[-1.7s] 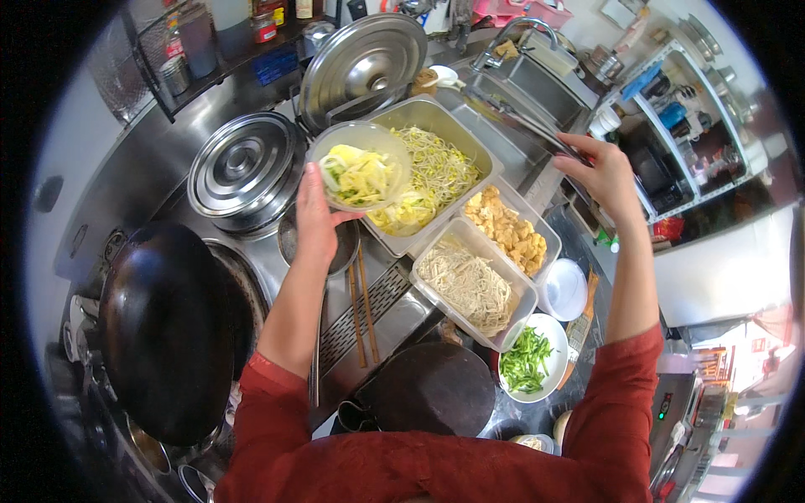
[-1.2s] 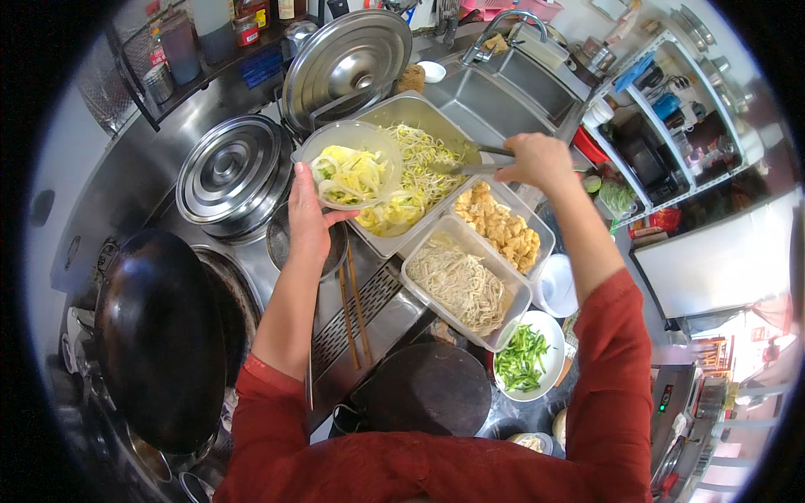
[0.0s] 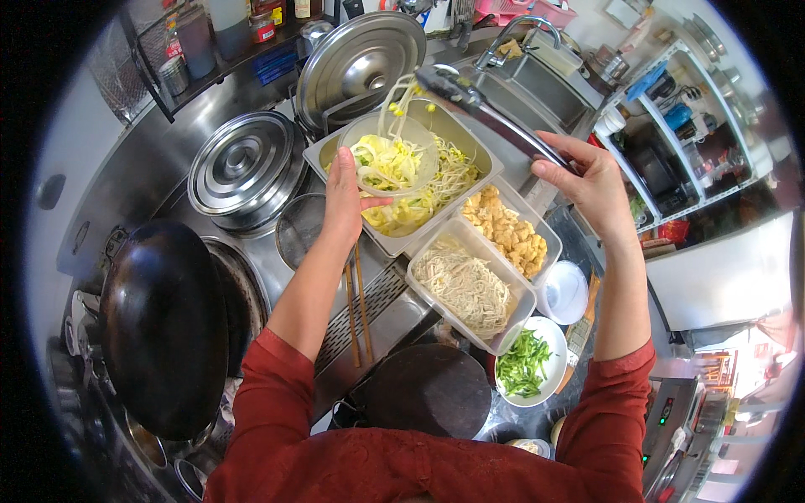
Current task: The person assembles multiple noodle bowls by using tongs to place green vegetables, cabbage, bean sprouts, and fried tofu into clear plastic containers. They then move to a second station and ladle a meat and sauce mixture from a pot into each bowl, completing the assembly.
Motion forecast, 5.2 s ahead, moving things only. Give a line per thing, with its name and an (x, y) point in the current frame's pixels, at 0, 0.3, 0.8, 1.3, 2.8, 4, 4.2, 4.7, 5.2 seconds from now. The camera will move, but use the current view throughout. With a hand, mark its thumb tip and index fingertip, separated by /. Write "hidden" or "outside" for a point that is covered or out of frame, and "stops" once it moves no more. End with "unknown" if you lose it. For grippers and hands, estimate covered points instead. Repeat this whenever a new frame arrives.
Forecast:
clear plastic bowl of vegetables and noodles: (387, 156) (376, 153) (363, 150) (384, 154) (309, 227) (313, 229) (318, 238) (384, 302) (430, 358)
metal tongs with red grips: (501, 121) (561, 92) (519, 133) (518, 144) (455, 159) (459, 117) (406, 206) (464, 312) (522, 415)
left hand: (340, 144)/(361, 147) (329, 148)/(354, 149) (318, 147)/(341, 148) (331, 146)/(360, 149) (266, 228)/(294, 219) (263, 238)/(291, 227) (261, 247)/(295, 229) (319, 289)/(354, 276) (379, 339)/(404, 327)
right hand: (533, 166)/(539, 138) (579, 149)/(584, 125) (540, 172)/(551, 151) (542, 187)/(550, 143) (494, 187)/(490, 147) (522, 178)/(519, 128) (458, 239)/(456, 189) (512, 349)/(508, 303) (548, 435)/(555, 407)

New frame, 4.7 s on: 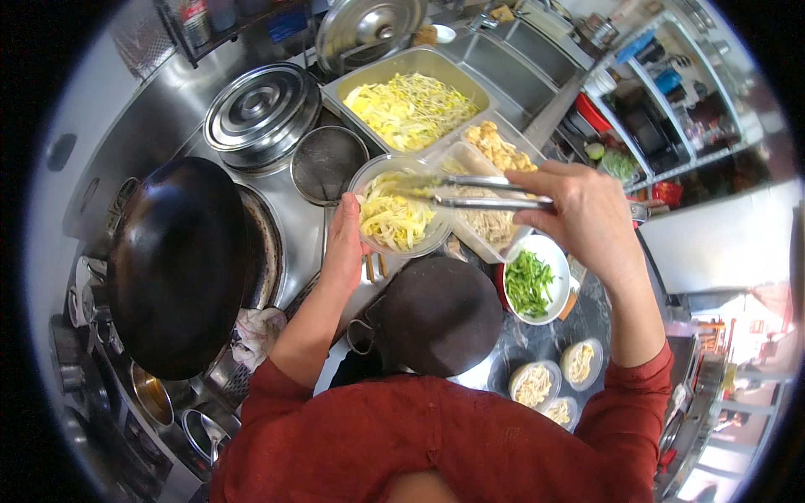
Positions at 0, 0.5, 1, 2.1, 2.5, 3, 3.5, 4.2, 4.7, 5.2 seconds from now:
clear plastic bowl of vegetables and noodles: (400, 207) (443, 266) (411, 218) (472, 170) (440, 158) (456, 169) (480, 180) (494, 208) (408, 222) (369, 220)
metal tongs with red grips: (478, 192) (538, 299) (539, 180) (574, 160) (520, 148) (577, 166) (551, 188) (548, 247) (582, 254) (511, 209)
left hand: (342, 192)/(371, 189) (397, 243)/(417, 239) (359, 202)/(387, 193) (438, 147)/(447, 154) (397, 140)/(419, 140) (419, 150)/(431, 155) (447, 156)/(454, 161) (457, 183)/(466, 185) (360, 208)/(390, 201) (316, 217)/(347, 205)
right hand: (523, 225)/(515, 183) (564, 324)/(568, 291) (556, 199)/(564, 183) (587, 187)/(593, 162) (535, 167)/(541, 152) (591, 197)/(594, 173) (587, 221)/(588, 181) (573, 270)/(573, 238) (593, 287)/(604, 253) (526, 232)/(529, 207)

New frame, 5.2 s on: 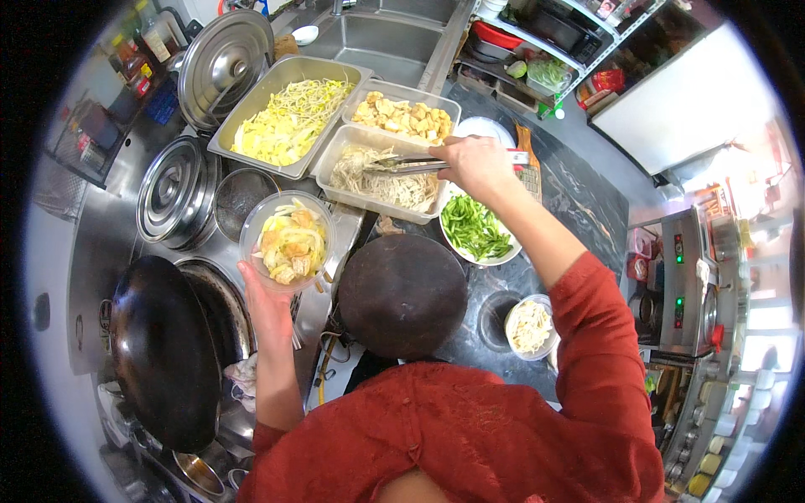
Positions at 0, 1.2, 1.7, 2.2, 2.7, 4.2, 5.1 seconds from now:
clear plastic bowl of vegetables and noodles: (288, 240) (314, 217) (349, 180) (353, 189) (368, 199) (300, 212) (347, 186)
metal tongs with red grips: (419, 163) (462, 164) (537, 89) (453, 164) (421, 146) (460, 158) (473, 117)
left hand: (238, 262)/(266, 237) (262, 230)/(287, 214) (299, 188)/(322, 180) (294, 189)/(324, 180) (304, 198)/(335, 188) (250, 226)/(278, 210) (292, 190)/(321, 182)
right hand: (444, 179)/(436, 153) (486, 181)/(484, 158) (578, 140)/(580, 102) (504, 191)/(493, 149) (481, 163)/(459, 122) (493, 176)/(484, 144) (529, 161)/(521, 113)

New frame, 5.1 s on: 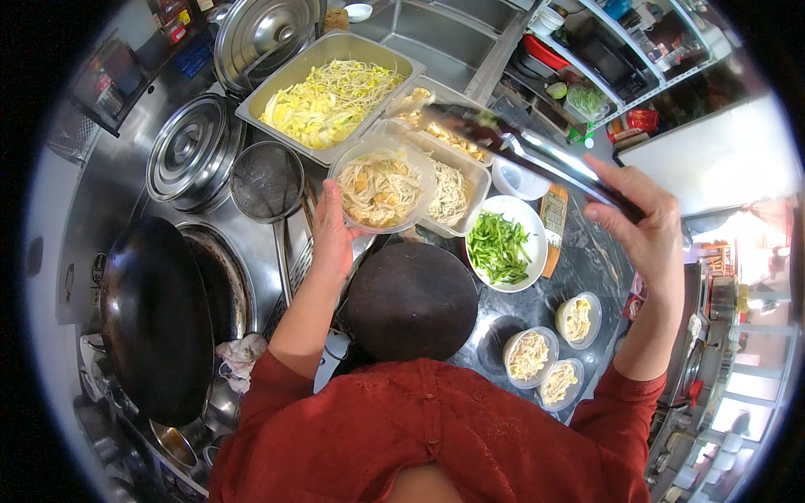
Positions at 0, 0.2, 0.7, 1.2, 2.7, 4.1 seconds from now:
clear plastic bowl of vegetables and noodles: (381, 185) (381, 181) (335, 188) (345, 201) (328, 205) (415, 288)
metal tongs with red grips: (538, 153) (496, 199) (494, 180) (529, 175) (496, 175) (515, 196)
left hand: (324, 179)/(352, 173) (323, 176)/(352, 170) (306, 201)/(304, 184) (307, 208)/(312, 195) (273, 220)/(297, 203) (384, 262)/(386, 256)
right hand: (582, 213)/(586, 163) (541, 234)/(539, 182) (524, 203)/(522, 173) (561, 207)/(561, 173) (523, 195)/(520, 168) (542, 225)/(543, 197)

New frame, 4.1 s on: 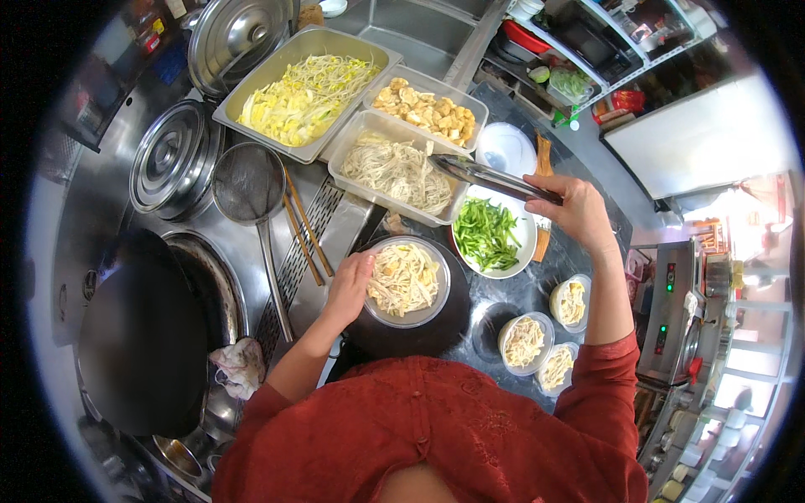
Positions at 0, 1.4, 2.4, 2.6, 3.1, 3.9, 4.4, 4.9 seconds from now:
metal tongs with red grips: (499, 181) (513, 203) (451, 179) (477, 196) (458, 176) (478, 178) (499, 186) (486, 192)
left hand: (370, 256)/(373, 250) (380, 173)/(385, 144) (372, 172)/(372, 167) (387, 166)/(385, 164) (379, 149)/(384, 147) (402, 157)/(397, 156) (364, 161)/(361, 156) (396, 168)/(391, 166)
right hand: (529, 208)/(529, 180) (537, 240)/(544, 208) (481, 203)/(480, 173) (504, 218)/(503, 187) (486, 205)/(488, 171) (505, 204)/(506, 177) (521, 210)/(523, 184) (512, 220)/(513, 190)

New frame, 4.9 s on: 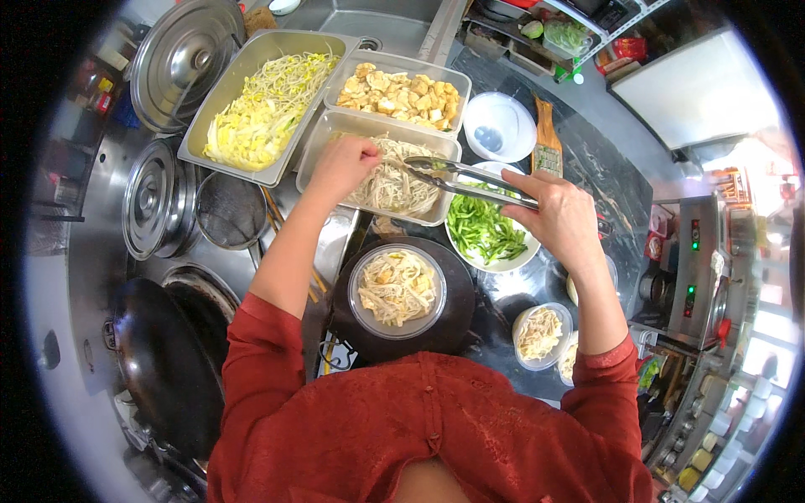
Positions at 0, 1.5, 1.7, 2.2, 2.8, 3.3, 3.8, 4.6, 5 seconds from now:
clear plastic bowl of vegetables and noodles: (396, 290) (396, 290) (396, 290) (398, 284) (397, 276) (373, 300) (416, 300) (502, 299) (501, 280)
metal tongs with red grips: (475, 181) (459, 173) (489, 173) (479, 302) (453, 177) (272, 129) (287, 119) (287, 119) hidden
clear plastic bowl of noodles: (542, 334) (542, 334) (542, 334) (542, 334) (542, 334) (542, 334) (542, 334) (535, 324) (542, 370)
clear plastic bowl of noodles: (574, 288) (574, 288) (574, 288) (574, 288) (574, 288) (574, 288) (574, 288) (580, 281) (603, 349)
left hand: (377, 164)/(372, 161) (351, 176)/(353, 172) (388, 261)/(395, 258) (365, 294)/(354, 278) (365, 279)/(370, 270) (352, 287)/(368, 286) (386, 287)/(404, 281) (493, 291)/(490, 281) (500, 272)/(493, 261)
right hand: (509, 211)/(508, 175) (484, 199)/(487, 164) (513, 215)/(525, 172) (517, 324)/(512, 290) (457, 190)/(498, 131) (275, 142)/(321, 83) (591, 297)/(597, 280) (565, 314)/(567, 301) (581, 372)/(586, 366)

